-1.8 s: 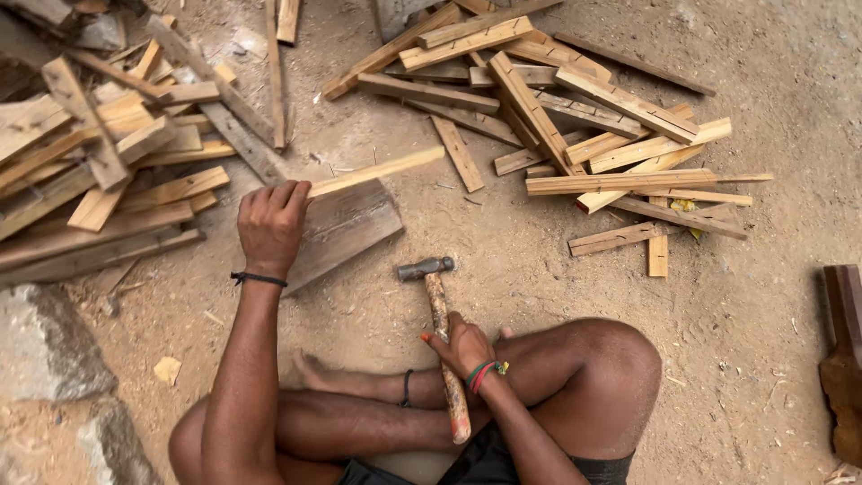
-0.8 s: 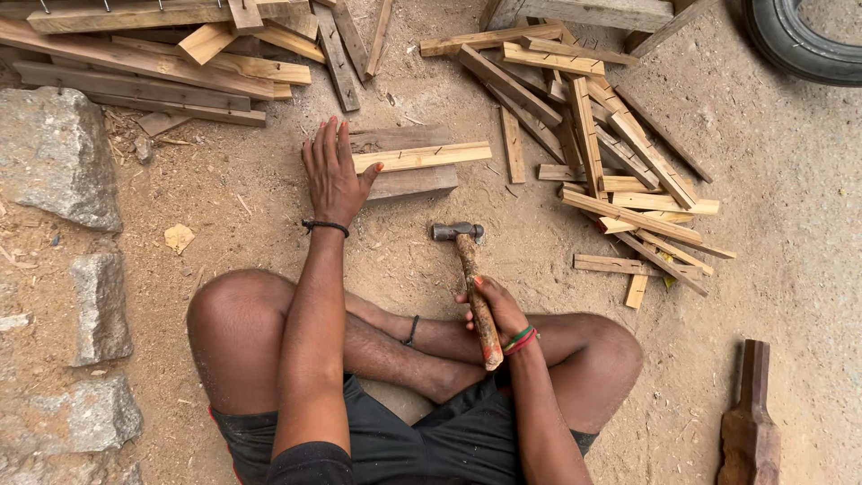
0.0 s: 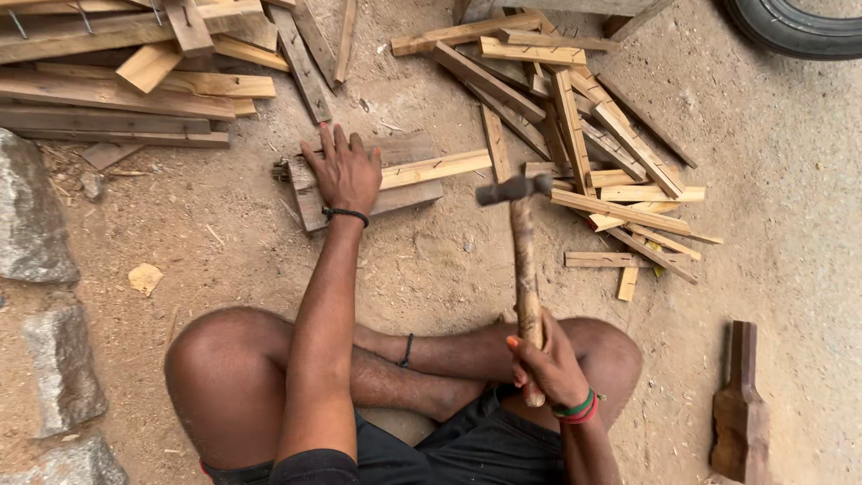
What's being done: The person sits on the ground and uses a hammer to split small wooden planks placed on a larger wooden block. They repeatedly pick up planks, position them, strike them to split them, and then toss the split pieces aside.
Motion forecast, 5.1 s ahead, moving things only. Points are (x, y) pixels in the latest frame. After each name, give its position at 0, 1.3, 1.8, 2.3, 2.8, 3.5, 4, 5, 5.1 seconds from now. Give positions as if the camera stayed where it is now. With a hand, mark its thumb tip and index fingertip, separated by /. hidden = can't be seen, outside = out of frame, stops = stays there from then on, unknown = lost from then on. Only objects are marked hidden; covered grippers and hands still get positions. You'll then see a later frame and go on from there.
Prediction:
ball-peen hammer with wooden handle: (525, 276) (516, 207) (489, 222) (566, 236) (676, 194) (562, 193) (597, 149) (476, 259) (469, 259)
pale grooved plank with nails: (415, 171) (426, 174) (429, 172) (445, 172) (459, 170) (463, 170) (460, 168) (459, 177) (448, 175)
left hand: (374, 150)/(351, 137) (391, 153)/(366, 145) (391, 152)/(366, 144) (408, 144)/(389, 136) (414, 147)/(405, 148) (419, 150)/(410, 146) (414, 148)/(407, 146) (438, 185)/(420, 144) (423, 199)/(409, 162)
right hand: (513, 341)/(516, 317) (513, 278)/(517, 278) (494, 275)/(509, 276) (540, 307)/(548, 309) (585, 285)/(584, 278) (532, 269)/(535, 272) (565, 247)/(570, 255) (486, 313)/(504, 316) (479, 309)/(499, 309)

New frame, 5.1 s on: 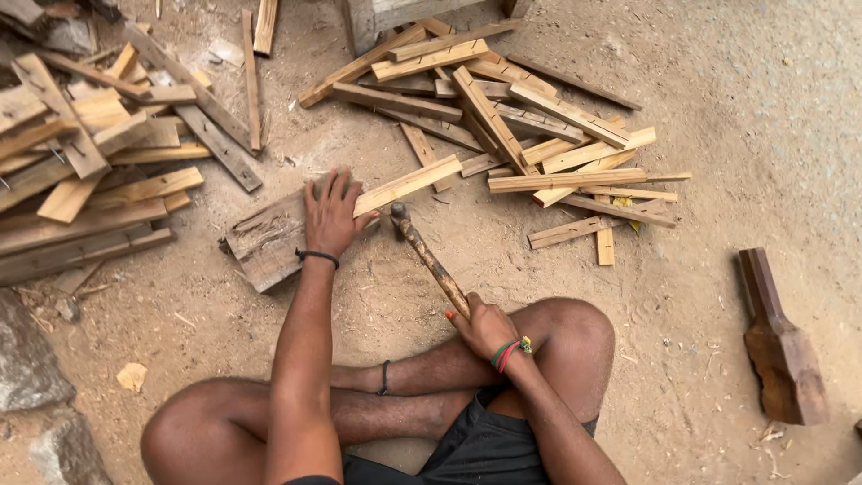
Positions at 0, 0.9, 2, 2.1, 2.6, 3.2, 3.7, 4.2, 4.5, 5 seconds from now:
ball-peen hammer with wooden handle: (431, 264) (434, 263) (429, 247) (432, 244) (435, 262) (437, 263) (433, 261) (441, 265) (484, 225) (442, 227)
yellow plank with nails: (567, 179) (567, 179) (567, 179) (591, 193) (415, 169) (320, 190) (329, 184) (340, 202) (335, 202) (342, 208)
right hand: (449, 311)/(472, 307) (443, 312)/(469, 306) (451, 326)/(472, 315) (451, 325)/(473, 315) (442, 317)/(468, 308) (443, 317)/(470, 309) (441, 314)/(469, 300) (442, 305)/(451, 302) (465, 290)/(472, 274) (442, 266)/(450, 267)

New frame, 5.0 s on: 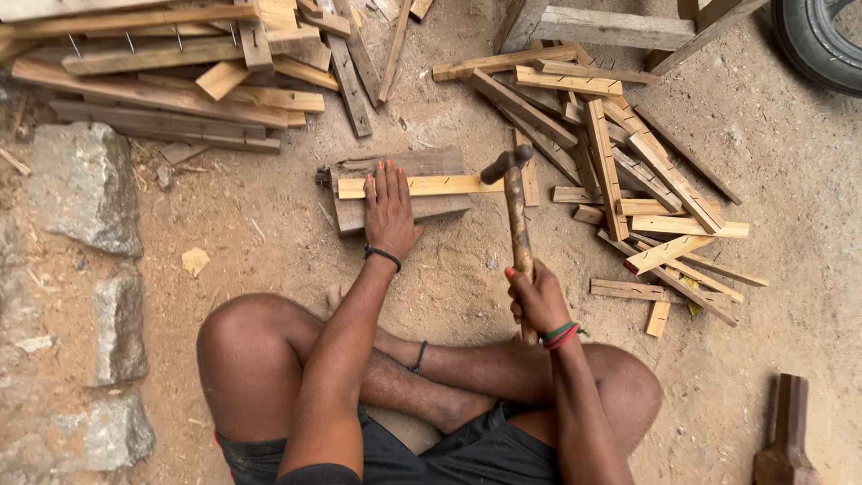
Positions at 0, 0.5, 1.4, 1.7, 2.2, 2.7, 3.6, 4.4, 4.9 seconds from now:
ball-peen hammer with wooden handle: (519, 232) (502, 230) (567, 232) (574, 223) (660, 197) (573, 187) (507, 241) (500, 249) (495, 249)
yellow plank with nails: (423, 186) (420, 175) (427, 173) (436, 165) (451, 176) stops
left hand: (426, 222)/(397, 163) (426, 220)/(399, 163) (425, 218)/(405, 159) (440, 217)/(414, 156) (441, 210)/(431, 156) (442, 210)/(433, 157) (443, 207)/(430, 157) (416, 178)/(365, 139) (414, 163)/(366, 126)
right hand: (508, 269)/(515, 272) (505, 269)/(516, 273) (537, 286)/(545, 288) (541, 281)/(546, 281) (580, 254)/(588, 256) (539, 258)/(549, 265) (503, 286)/(518, 289) (495, 292)/(514, 294) (494, 293)/(513, 294)

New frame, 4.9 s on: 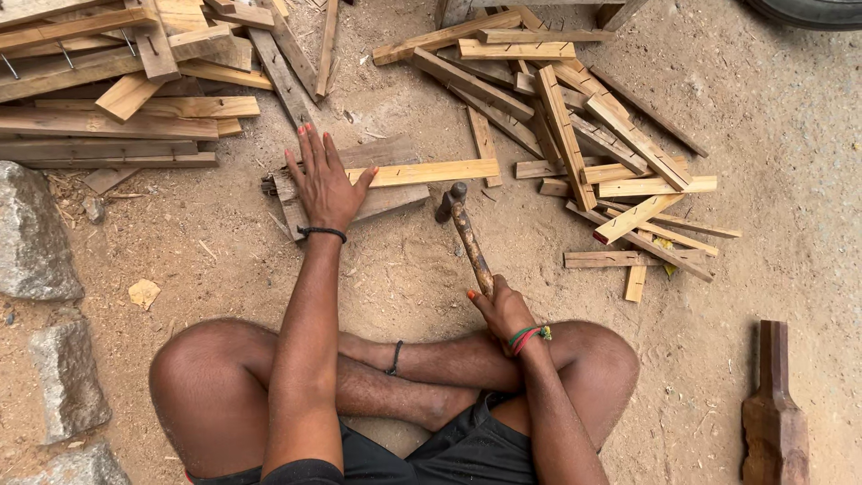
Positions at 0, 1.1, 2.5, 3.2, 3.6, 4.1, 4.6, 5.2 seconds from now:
ball-peen hammer with wooden handle: (471, 247) (508, 198) (424, 291) (424, 291) (424, 291) (429, 285) (495, 294) (468, 227)
yellow plank with nails: (412, 172) (454, 161) (440, 198) (431, 240) (399, 226) (416, 240) stops
left hand: (377, 168)/(323, 134) (407, 153)/(381, 128) (394, 165)/(382, 168) (331, 212)/(284, 184) (407, 247)/(404, 242) (415, 248)/(415, 258) stops
right hand: (473, 293)/(493, 291) (503, 260)/(512, 260) (498, 305)/(525, 288) (427, 317)/(429, 316) (424, 304)/(435, 291) (437, 266)/(437, 276) (485, 283)/(492, 280) (455, 226)/(469, 208)

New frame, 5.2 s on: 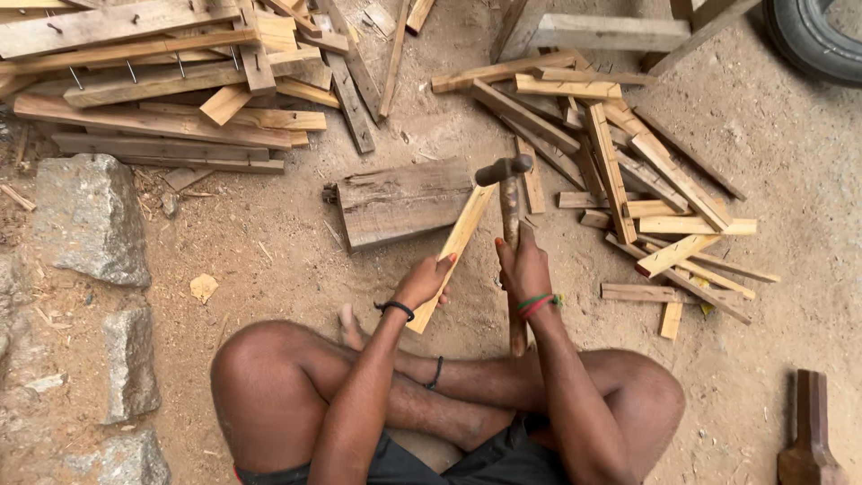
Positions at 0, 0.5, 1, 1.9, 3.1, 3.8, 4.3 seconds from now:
ball-peen hammer with wooden handle: (512, 242) (520, 245) (517, 242) (502, 296) (490, 284) (497, 271) (503, 271)
yellow plank with nails: (453, 252) (452, 252) (450, 243) outside hidden hidden hidden
short tan plank: (532, 182) (532, 182) (532, 182) (532, 182) (536, 167) (482, 156) (512, 146)
left hand: (455, 254)/(454, 264) (454, 256)/(452, 265) (453, 251)/(446, 263) outside (532, 202)/(505, 181) (453, 182)/(435, 173) (497, 150)/(488, 141)
right hand: (501, 241)/(515, 225) (514, 241)/(530, 233) (506, 244)/(517, 242) (486, 279)/(495, 295) (481, 306)/(486, 293) (478, 288)/(484, 290) (484, 285)/(490, 289)

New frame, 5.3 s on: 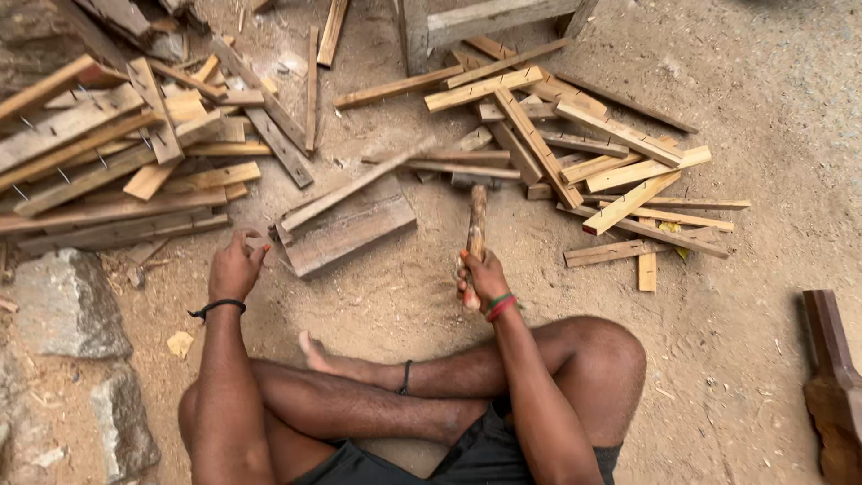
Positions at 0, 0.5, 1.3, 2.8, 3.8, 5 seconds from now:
ball-peen hammer with wooden handle: (475, 237) (471, 241) (470, 249) (545, 155) (488, 218) (487, 184)
light wooden plank with upright nails: (357, 185) (353, 183) (374, 206) (377, 214) (382, 214) (394, 197)
left hand: (267, 245)/(254, 232) (335, 212)/(297, 199) (333, 241)/(313, 218) (335, 229)/(305, 206) (342, 225)/(312, 204) (357, 215)/(325, 192)
right hand: (463, 254)/(469, 257) (461, 260)/(468, 264) (463, 273)/(462, 274) (515, 237)/(532, 233) (502, 262)/(517, 253) (480, 250)/(493, 242)

